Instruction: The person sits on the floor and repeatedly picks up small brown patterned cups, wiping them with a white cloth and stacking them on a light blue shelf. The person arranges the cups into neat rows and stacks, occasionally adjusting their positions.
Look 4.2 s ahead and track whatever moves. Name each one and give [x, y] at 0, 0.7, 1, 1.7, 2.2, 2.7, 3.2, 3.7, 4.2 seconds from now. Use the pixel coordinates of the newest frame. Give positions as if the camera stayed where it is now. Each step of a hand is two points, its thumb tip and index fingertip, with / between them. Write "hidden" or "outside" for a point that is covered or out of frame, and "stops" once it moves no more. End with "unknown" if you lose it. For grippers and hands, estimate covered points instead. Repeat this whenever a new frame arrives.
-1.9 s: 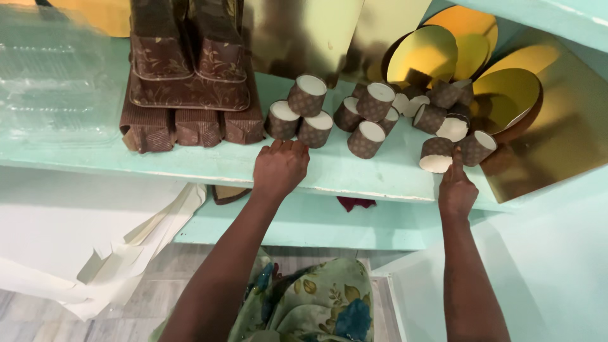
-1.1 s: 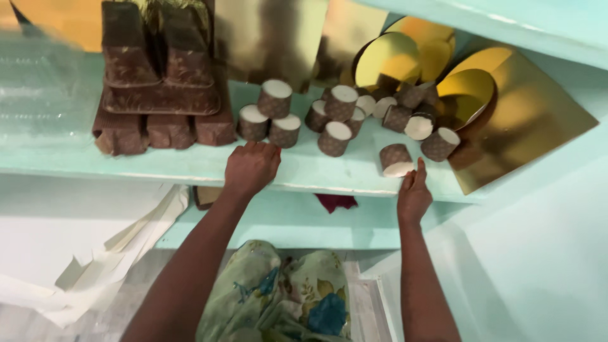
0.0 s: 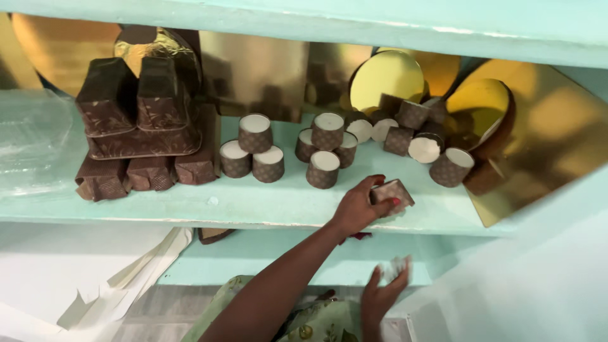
brown patterned paper cup: [390, 196] [399, 168] [399, 178] stops
brown patterned paper cup: [358, 128] [358, 128] [358, 128] [366, 125] [384, 211] [393, 257] [438, 187] [423, 179] [423, 179]
left hand: [397, 205]/[380, 177] [398, 186]/[394, 153] [405, 186]/[397, 156] [360, 128]/[355, 122] [357, 232]/[356, 204] [362, 286]/[373, 254] [294, 220]/[290, 201] [287, 223]/[283, 207] [290, 227]/[286, 211]
right hand: [379, 266]/[408, 261] [369, 273]/[368, 272] [366, 269]/[365, 267] [359, 268]/[361, 266] [380, 264]/[374, 266] [424, 261]/[405, 244] [429, 190]/[456, 180] [438, 151]/[448, 147] [368, 113]/[368, 113]

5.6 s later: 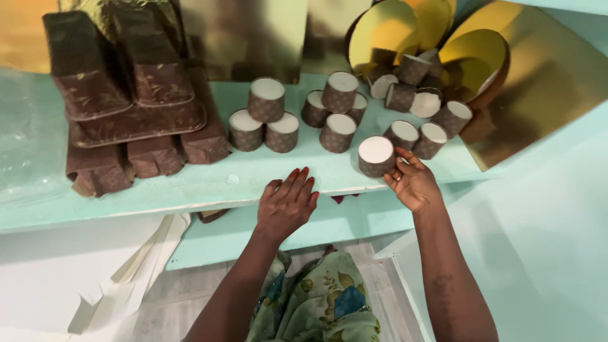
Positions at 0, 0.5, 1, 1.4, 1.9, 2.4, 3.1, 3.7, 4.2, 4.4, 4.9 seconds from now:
brown patterned paper cup: [376, 157] [392, 162] [405, 162] [412, 157] stops
brown patterned paper cup: [400, 97] [400, 97] [400, 97] [400, 97] [400, 97] [401, 95] outside [432, 123] [417, 124] [401, 122] [401, 122]
right hand: [401, 159]/[397, 149] [420, 165]/[431, 153] [398, 168]/[419, 144] [415, 168]/[432, 147] [457, 120]/[458, 111] [400, 97]/[411, 74] outside [453, 116]/[450, 112] [439, 107]/[437, 105] [445, 113]/[451, 112] [466, 119]/[473, 113]

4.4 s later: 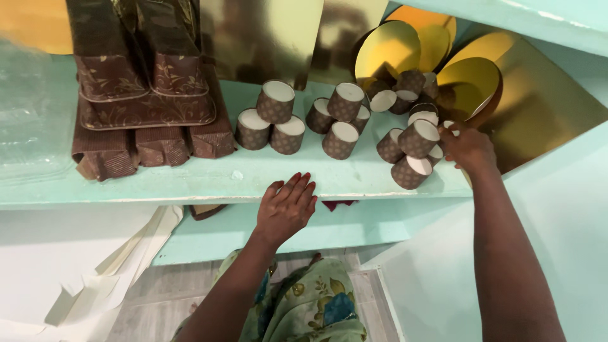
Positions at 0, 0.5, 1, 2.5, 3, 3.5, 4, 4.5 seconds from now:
brown patterned paper cup: [424, 114] [424, 114] [424, 114] [421, 121] [484, 63] [351, 157] [337, 170] [337, 170]
left hand: [312, 196]/[311, 183] [312, 196]/[311, 184] [313, 199]/[313, 185] [307, 204]/[309, 190] [305, 202]/[306, 187] [305, 206]/[308, 185] [308, 208]/[312, 185] [303, 203]/[312, 184]
right hand: [443, 130]/[448, 131] [463, 137]/[468, 133] [454, 159]/[458, 157] [428, 130]/[429, 123] [489, 89]/[503, 69] [347, 183]/[363, 167] [332, 207]/[348, 186] [371, 209]/[374, 192]

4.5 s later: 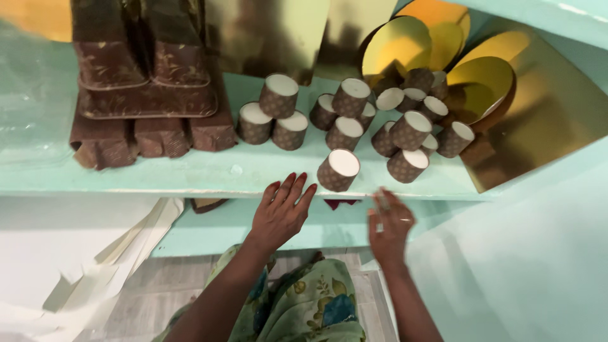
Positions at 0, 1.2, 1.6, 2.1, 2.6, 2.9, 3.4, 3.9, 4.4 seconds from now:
brown patterned paper cup: [408, 164] [408, 164] [408, 164] [408, 164] [404, 158] [401, 148] [397, 145] stops
brown patterned paper cup: [455, 139] [438, 210] [346, 251] [297, 268] [278, 294] [281, 299] [281, 290] [305, 277] [463, 190]
left hand: [302, 202]/[311, 183] [321, 214]/[318, 192] [329, 264]/[325, 244] [277, 269]/[281, 256] [263, 279]/[271, 276] [271, 284]/[278, 283] [270, 285]/[275, 276] [291, 276]/[294, 259] [236, 282]/[244, 270]
right hand: [371, 211]/[375, 194] [457, 218]/[445, 200] [350, 260]/[352, 243] [404, 213]/[406, 203] [398, 183]/[399, 179] [399, 174]/[401, 172] [370, 223]/[387, 206] [308, 277]/[324, 256] [450, 189]/[482, 180]

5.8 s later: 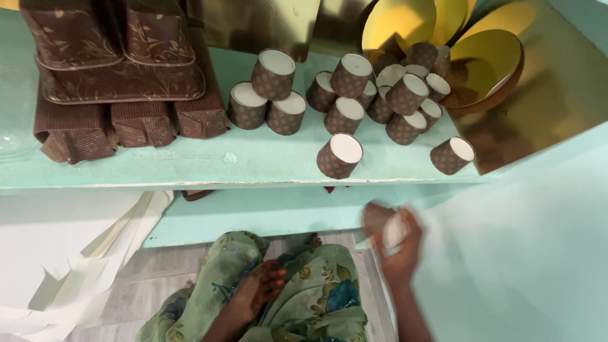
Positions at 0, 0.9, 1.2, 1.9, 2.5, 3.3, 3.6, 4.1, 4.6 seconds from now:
brown patterned paper cup: [339, 156] [339, 156] [339, 156] [441, 128] [444, 132] stops
brown patterned paper cup: [385, 226] [412, 154] stops
left hand: [268, 263]/[276, 262] [275, 269]/[280, 268] [273, 271]/[280, 269] [276, 274]/[277, 266] [230, 255]/[225, 246] [241, 258]/[237, 248] [247, 254]/[245, 251] [249, 256]/[245, 254] [249, 256]/[242, 255]
right hand: [374, 233]/[404, 213] [480, 147]/[467, 145] [394, 159]/[412, 139] [430, 126]/[461, 110] [526, 187]/[518, 166] [355, 252]/[337, 241] [433, 104]/[423, 93] [428, 76]/[427, 71] [439, 94]/[439, 85]

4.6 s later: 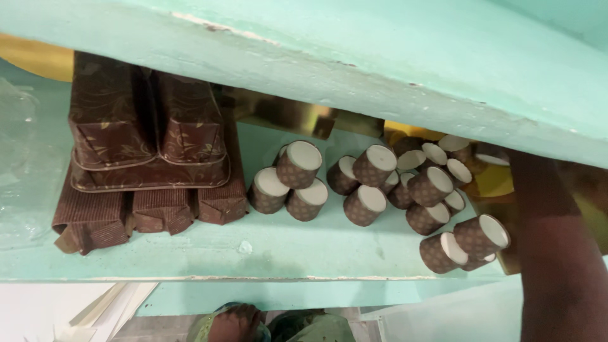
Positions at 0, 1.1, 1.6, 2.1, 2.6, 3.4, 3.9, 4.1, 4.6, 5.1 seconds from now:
brown patterned paper cup: hidden [554, 202] [392, 259] [399, 241] [399, 241] [399, 241] [399, 241] [399, 241] [389, 236] [382, 238]
brown patterned paper cup: hidden [542, 270] [388, 321] [382, 279] [386, 277] [345, 319] outside [311, 337] [308, 292] [345, 227]
left hand: [258, 314]/[251, 312] [252, 313]/[248, 309] outside/[256, 337] [266, 340]/[262, 331] [266, 340]/[264, 328] outside/[328, 321] outside/[318, 326] outside/[306, 320] [320, 311]/[300, 272] [353, 250]/[334, 202]
right hand: [466, 163]/[465, 152] [565, 249]/[560, 250] [402, 283]/[396, 282] [400, 256]/[390, 252] [409, 255]/[405, 254] [352, 292]/[347, 284] [363, 286]/[364, 276] [392, 255]/[434, 239] [368, 241]/[415, 218] [376, 246]/[403, 220]

